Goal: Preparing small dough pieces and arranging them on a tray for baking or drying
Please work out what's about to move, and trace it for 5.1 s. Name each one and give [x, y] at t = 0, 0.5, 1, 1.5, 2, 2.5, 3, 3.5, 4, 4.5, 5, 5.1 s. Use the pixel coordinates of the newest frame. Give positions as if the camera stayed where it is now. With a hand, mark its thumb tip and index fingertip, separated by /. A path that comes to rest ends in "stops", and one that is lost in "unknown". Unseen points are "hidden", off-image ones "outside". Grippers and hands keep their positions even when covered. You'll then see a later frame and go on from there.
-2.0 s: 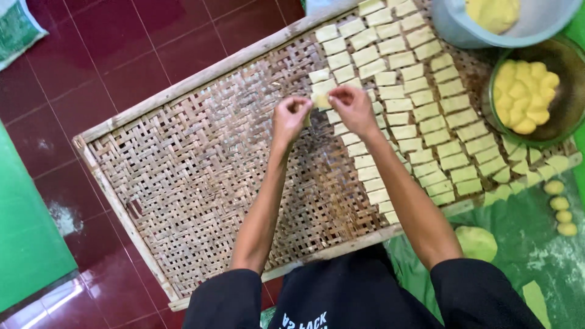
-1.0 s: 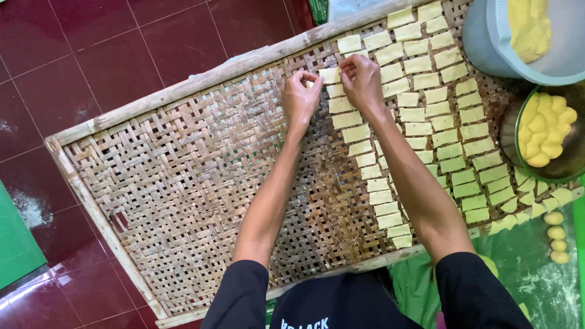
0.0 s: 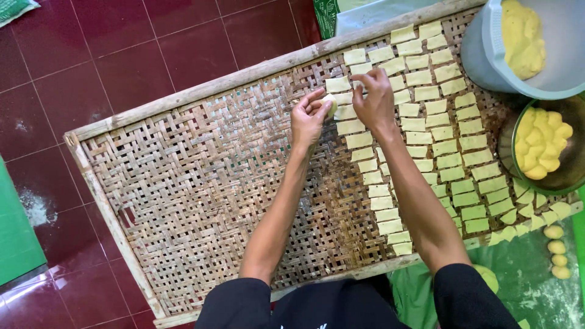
rectangular dough piece: [329, 105] [335, 89] [328, 74] [327, 72] [343, 52] stops
left hand: [330, 103]/[320, 90] [331, 90]/[322, 77] [319, 75]/[312, 62] [317, 72]/[311, 58] [322, 132]/[315, 126] [402, 236]/[400, 231] outside outside outside outside outside outside
right hand: [360, 84]/[351, 79] [341, 93]/[342, 87] [338, 74]/[339, 64] [338, 71]/[340, 68] [378, 129]/[379, 121] [439, 244]/[439, 238] outside outside outside outside outside outside

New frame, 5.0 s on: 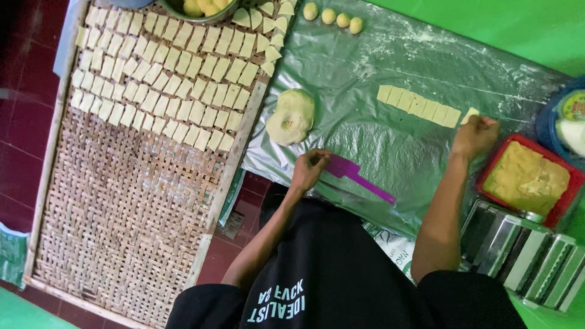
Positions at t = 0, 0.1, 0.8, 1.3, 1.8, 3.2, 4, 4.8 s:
rounded dough end piece: [471, 115] [455, 117] [262, 92] [253, 91] stops
left hand: [328, 159]/[330, 155] [325, 159]/[327, 156] [260, 139]/[262, 134] [242, 116]/[243, 110] [243, 96]/[242, 92] [256, 81]/[255, 84] [262, 70]/[262, 70] [266, 56]/[268, 58]
right hand: [477, 121]/[479, 118] [455, 120]/[464, 116] [269, 92]/[264, 86] [262, 90]/[261, 85] [262, 94]/[261, 86] [281, 76]/[282, 73] [281, 80]/[282, 75] [287, 61]/[291, 58]

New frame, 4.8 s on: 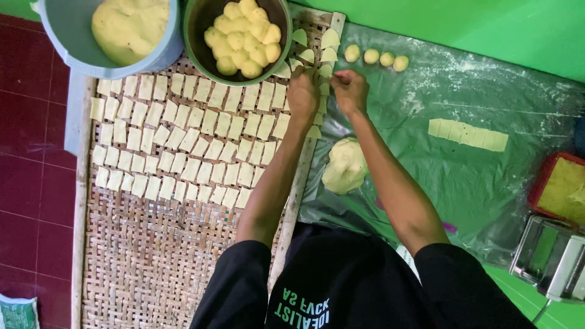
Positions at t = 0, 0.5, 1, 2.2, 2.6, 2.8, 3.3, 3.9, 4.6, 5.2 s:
left hand: [315, 79]/[314, 79] [320, 71]/[316, 70] [319, 71]/[314, 66] [320, 51]/[316, 49] [326, 52]/[318, 56] [327, 50]/[324, 51] [333, 51]/[329, 55] [324, 55]/[316, 59] [322, 47]/[321, 46] [373, 143]/[375, 137]
right hand: [331, 78]/[334, 74] [330, 73]/[331, 66] [335, 71]/[335, 65] [339, 56]/[340, 52] [342, 45]/[345, 40] [345, 48]/[345, 44] [341, 50]/[342, 47] [341, 50]/[342, 47] [341, 53]/[341, 49] [375, 145]/[371, 141]

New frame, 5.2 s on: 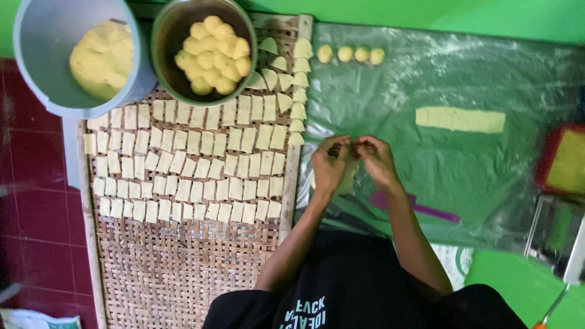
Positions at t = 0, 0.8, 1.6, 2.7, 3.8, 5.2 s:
rectangular dough piece: [497, 122] [497, 122] [488, 110] [439, 187] [293, 242] [288, 225]
left hand: [349, 145]/[349, 139] [439, 181]/[443, 174] [452, 190]/[453, 183] [420, 199]/[410, 187] [295, 249]/[287, 244] [327, 224]/[325, 220]
right hand: [357, 147]/[353, 143] [500, 138]/[506, 129] [490, 106]/[492, 101] [441, 186]/[435, 179] [298, 237]/[293, 233] [356, 214]/[354, 212]

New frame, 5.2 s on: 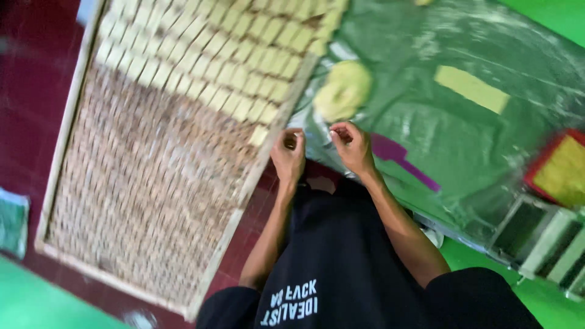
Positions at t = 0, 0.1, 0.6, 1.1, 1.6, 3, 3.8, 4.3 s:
rectangular dough piece: [499, 101] [499, 101] [499, 101] [499, 101] [496, 80] [478, 107] [297, 183] [238, 165]
rectangular dough piece: [442, 75] [442, 75] [442, 75] [442, 75] [443, 56] [430, 112] [301, 192] [236, 181]
left hand: [301, 136]/[301, 132] [336, 132]/[337, 128] [421, 122]/[420, 118] [437, 80]/[435, 74] [435, 57]/[436, 50] [423, 108]/[424, 99] [300, 184]/[297, 176] [245, 170]/[245, 169]
right hand: [332, 134]/[332, 131] [361, 128]/[360, 123] [475, 102]/[483, 94] [487, 84]/[494, 78] [486, 83]/[494, 76] [476, 114]/[470, 107] [298, 179]/[294, 175] [243, 159]/[242, 154]

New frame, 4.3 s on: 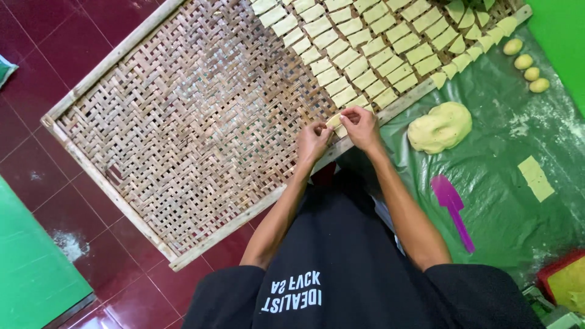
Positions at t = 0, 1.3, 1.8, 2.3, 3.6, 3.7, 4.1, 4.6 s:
rectangular dough piece: [320, 133] [313, 126] [321, 117] [325, 100] stops
left hand: [333, 129]/[328, 129] [316, 124]/[315, 119] [323, 123]/[321, 101] [320, 102]/[314, 85] stops
right hand: [340, 119]/[341, 114] [342, 107]/[335, 101] [324, 110]/[322, 104] [332, 100]/[332, 94] [337, 98]/[334, 94] [337, 98]/[334, 94] [336, 100]/[336, 97] [337, 96]/[337, 93]

